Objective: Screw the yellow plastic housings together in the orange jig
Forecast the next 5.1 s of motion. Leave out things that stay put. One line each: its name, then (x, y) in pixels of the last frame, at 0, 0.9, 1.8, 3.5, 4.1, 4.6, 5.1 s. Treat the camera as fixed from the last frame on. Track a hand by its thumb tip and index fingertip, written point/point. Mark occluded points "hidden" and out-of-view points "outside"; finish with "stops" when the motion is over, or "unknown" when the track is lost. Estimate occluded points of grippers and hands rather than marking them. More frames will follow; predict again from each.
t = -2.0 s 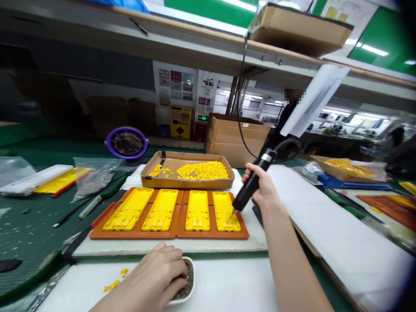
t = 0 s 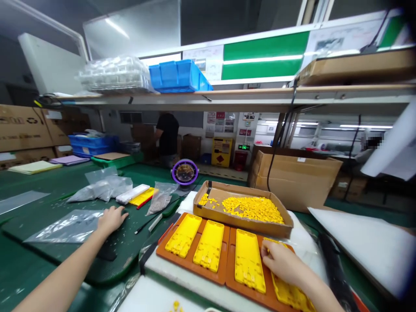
flat clear plastic bag: (68, 226) (68, 226) (68, 226) (92, 196) (154, 266) (160, 258) (170, 259)
left hand: (129, 214)/(125, 213) (131, 222)/(125, 225) (159, 247)/(159, 247) (69, 211)/(67, 208) (151, 260)/(145, 264) (153, 252)/(145, 255) (151, 254)/(149, 245)
right hand: (269, 257)/(267, 260) (269, 257)/(267, 260) (184, 264)/(192, 253) (189, 237)/(184, 239) (180, 257)/(172, 257) (176, 258)/(167, 252) (184, 247)/(182, 250)

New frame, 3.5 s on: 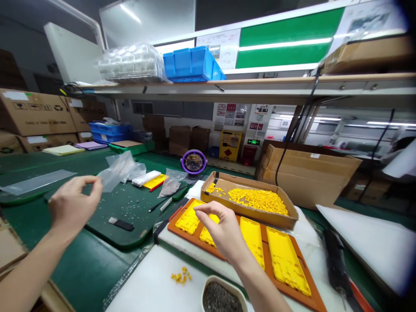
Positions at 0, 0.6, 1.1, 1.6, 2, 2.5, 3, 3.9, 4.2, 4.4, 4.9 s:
flat clear plastic bag: (116, 173) (166, 222) (172, 217) (181, 209) (179, 207) (178, 214) (175, 210) (109, 169) (116, 196) stops
left hand: (98, 183)/(96, 182) (167, 225)/(162, 228) (169, 220)/(162, 222) (167, 220)/(166, 213) (183, 291)/(184, 295) (168, 251)/(172, 249) (167, 248)/(173, 227) (86, 165)/(89, 164) (122, 208)/(118, 209) (120, 206)/(117, 201) (169, 222)/(170, 226)
right hand: (198, 213)/(194, 214) (191, 225)/(185, 224) (187, 225)/(180, 221) (194, 221)/(191, 223) (195, 220)/(193, 222) (192, 225)/(191, 229) (191, 226)/(188, 231) (194, 223)/(184, 206) (193, 224)/(184, 207) (193, 223)/(184, 207) (199, 218)/(191, 206)

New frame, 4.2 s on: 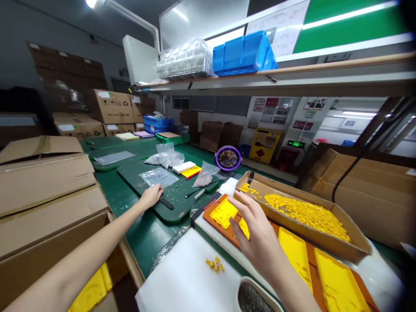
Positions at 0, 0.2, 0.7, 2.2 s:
left hand: (166, 189)/(163, 189) (164, 187)/(162, 182) (209, 212)/(208, 215) (265, 307)/(260, 311)
right hand: (237, 220)/(229, 201) (237, 219)/(229, 201) (244, 216)/(237, 202) outside

